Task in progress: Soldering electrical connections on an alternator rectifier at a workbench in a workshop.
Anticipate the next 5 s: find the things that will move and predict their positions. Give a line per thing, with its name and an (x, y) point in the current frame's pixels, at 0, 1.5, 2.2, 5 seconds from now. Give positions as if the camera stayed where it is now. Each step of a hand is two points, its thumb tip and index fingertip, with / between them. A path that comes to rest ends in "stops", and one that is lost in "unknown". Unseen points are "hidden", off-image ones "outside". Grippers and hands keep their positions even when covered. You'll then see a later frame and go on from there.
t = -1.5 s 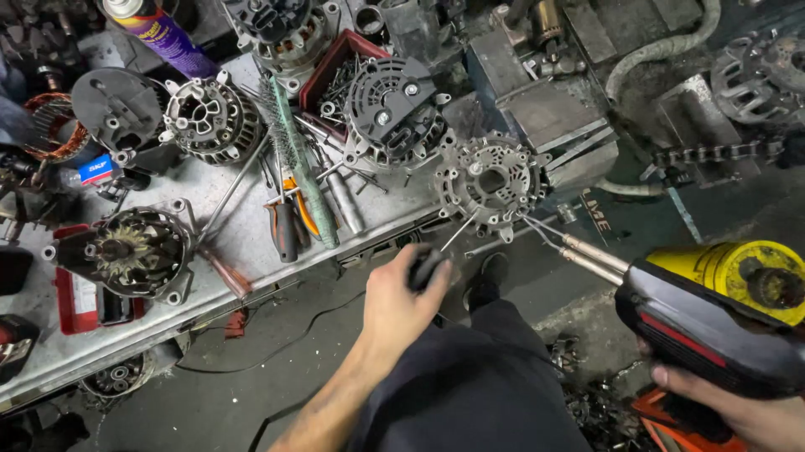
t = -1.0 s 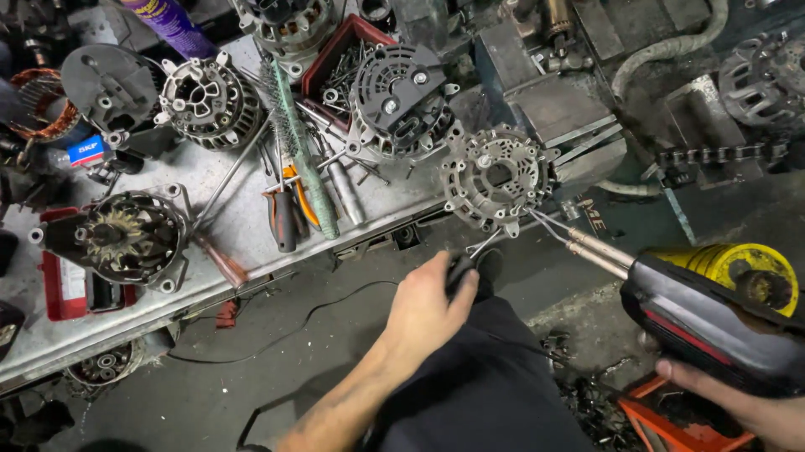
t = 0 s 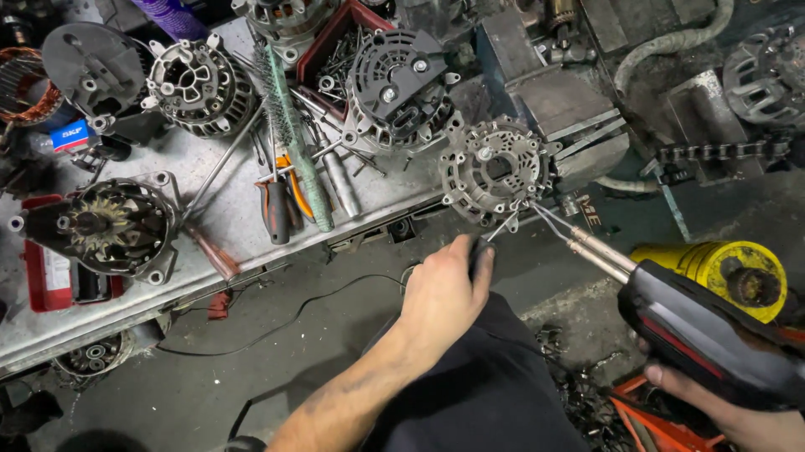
left hand: (490, 254)/(468, 259) (493, 247)/(483, 245) (488, 246)/(495, 263) (486, 236)/(481, 234)
right hand: (736, 373)/(718, 324) (656, 378)/(656, 334) (649, 375)/(651, 327) unknown

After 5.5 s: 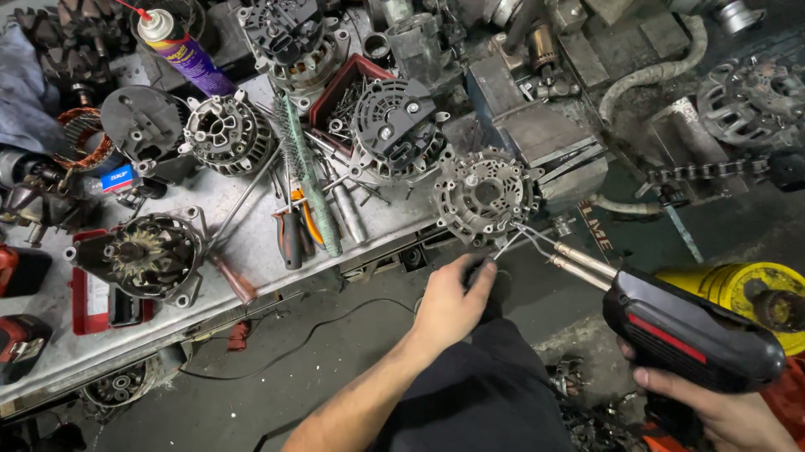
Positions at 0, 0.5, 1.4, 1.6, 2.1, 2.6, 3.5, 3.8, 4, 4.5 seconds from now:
black and red soldering gun: hidden (671, 327) (666, 329) (667, 330) (668, 329) (666, 329) (666, 331) (665, 330) (661, 330) (692, 363)
black-handled screwdriver: (485, 264) (487, 268) (477, 266) (479, 267) (482, 272) (476, 267) (483, 267) (500, 290) (491, 296) (498, 287)
left hand: (490, 266)/(485, 258) (492, 269)/(487, 264) (484, 268)/(477, 268) (486, 270)/(479, 267) (488, 280)/(479, 279) (481, 274)/(474, 269) (487, 269)/(482, 271) (500, 284)/(506, 292) (494, 295)/(498, 301) (497, 294)/(491, 287)

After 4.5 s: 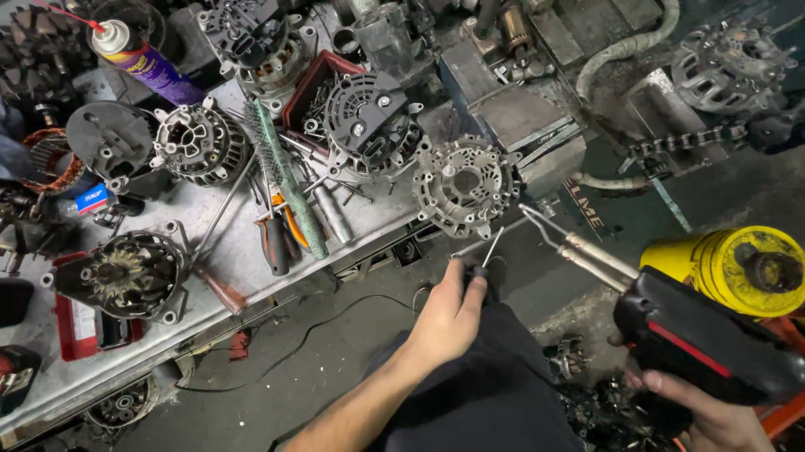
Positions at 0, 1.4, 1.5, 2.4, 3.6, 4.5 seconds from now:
black and red soldering gun: (679, 329) (661, 339) (656, 339) (662, 334) (654, 333) (640, 324)
black-handled screwdriver: (479, 271) (481, 262) (481, 260) (466, 259) (477, 257) (470, 258)
left hand: (478, 278)/(473, 271) (475, 268)/(481, 263) (479, 264)/(484, 259) (465, 263)/(467, 261) (477, 261)/(479, 255) (471, 261)/(471, 258)
right hand: (645, 375)/(654, 315) (631, 389)/(633, 323) (628, 388)/(630, 319) (636, 384)/(631, 323) (630, 382)/(631, 316) (618, 373)/(614, 313)

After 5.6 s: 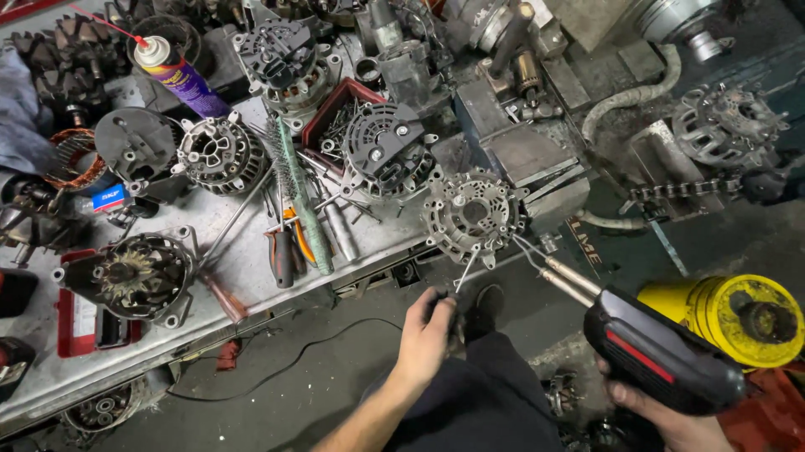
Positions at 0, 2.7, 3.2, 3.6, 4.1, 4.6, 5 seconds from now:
black and red soldering gun: (639, 342) hidden hidden hidden (690, 330) (671, 325) (662, 326)
black-handled screwdriver: (453, 295) (440, 269) (421, 268) (402, 274) (416, 309) (428, 303) (433, 297)
left hand: (450, 298)/(457, 302) (464, 291)/(435, 280) (434, 291)/(401, 267) (410, 300)/(391, 281) (427, 329)/(402, 310) (439, 329)/(418, 316) (444, 323)/(423, 309)

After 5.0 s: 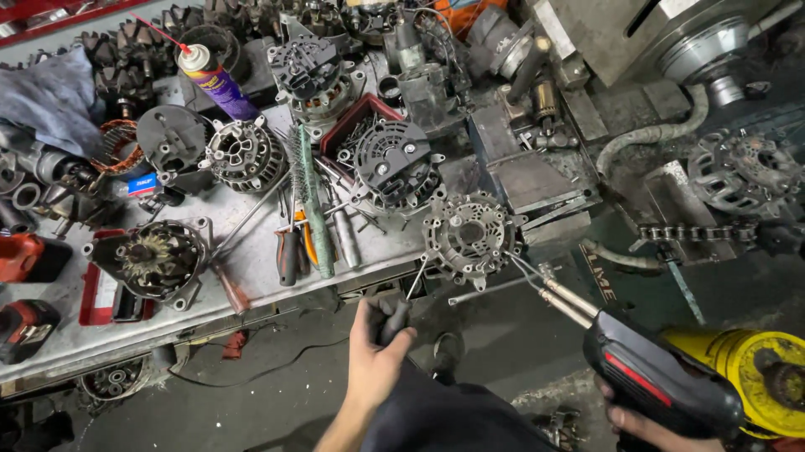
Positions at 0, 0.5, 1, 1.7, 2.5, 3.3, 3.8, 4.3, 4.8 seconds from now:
black and red soldering gun: (638, 363) (638, 358) (637, 358) (635, 349) stops
black-handled screwdriver: (404, 305) (409, 296) (430, 282) (476, 222) (482, 220) (492, 206) (488, 200) (514, 211) (524, 199)
left hand: (411, 331)/(392, 315) (417, 321)/(398, 305) (429, 303)/(417, 286) (496, 228)/(486, 217) (503, 229)/(494, 213) (504, 216)/(487, 200) (503, 213)/(495, 195) (524, 225)/(511, 206) (544, 173)/(516, 202)
right hand: (613, 413)/(615, 358) (666, 403)/(666, 351) (716, 395)/(710, 344) (612, 395)/(615, 346) (608, 398)/(611, 360) (607, 387)/(614, 356) (609, 392)/(612, 354) stops

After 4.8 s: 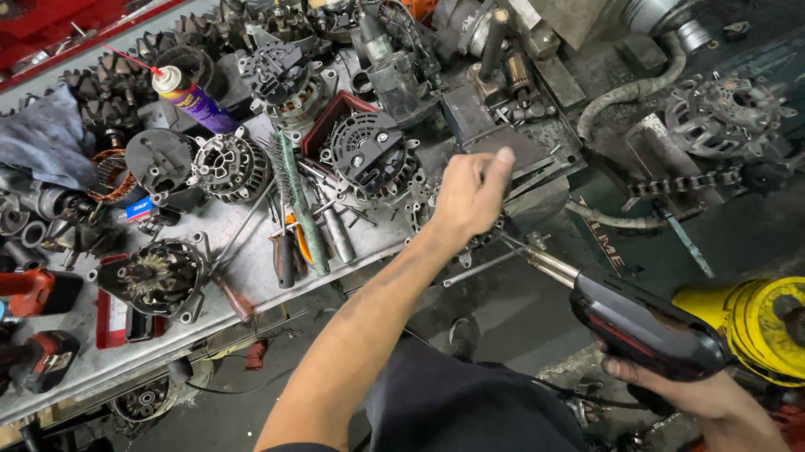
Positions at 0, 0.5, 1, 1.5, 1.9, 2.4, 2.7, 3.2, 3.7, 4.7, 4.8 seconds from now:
black and red soldering gun: (626, 321) (631, 328) (634, 329) stops
black-handled screwdriver: (491, 183) (499, 170) (529, 170) (504, 173) (525, 188) (550, 204) (530, 193) (520, 192) (540, 208) (474, 234) (481, 226)
left hand: (508, 155)/(489, 187) (495, 164)/(512, 166) (526, 161)/(536, 165) (508, 162)/(515, 158) (530, 153)/(533, 172) (545, 173)/(549, 173) (538, 168)/(542, 187) (522, 162)/(521, 193) (553, 182)/(555, 204) (492, 236)/(477, 227) (485, 230)/(471, 224)
right hand: (606, 364)/(607, 324) (610, 373)/(624, 338) (614, 374)/(617, 336) (615, 374)/(624, 336) (614, 373)/(613, 335) (618, 379)/(618, 338) (619, 381)/(620, 344) (619, 380)/(618, 339) stops

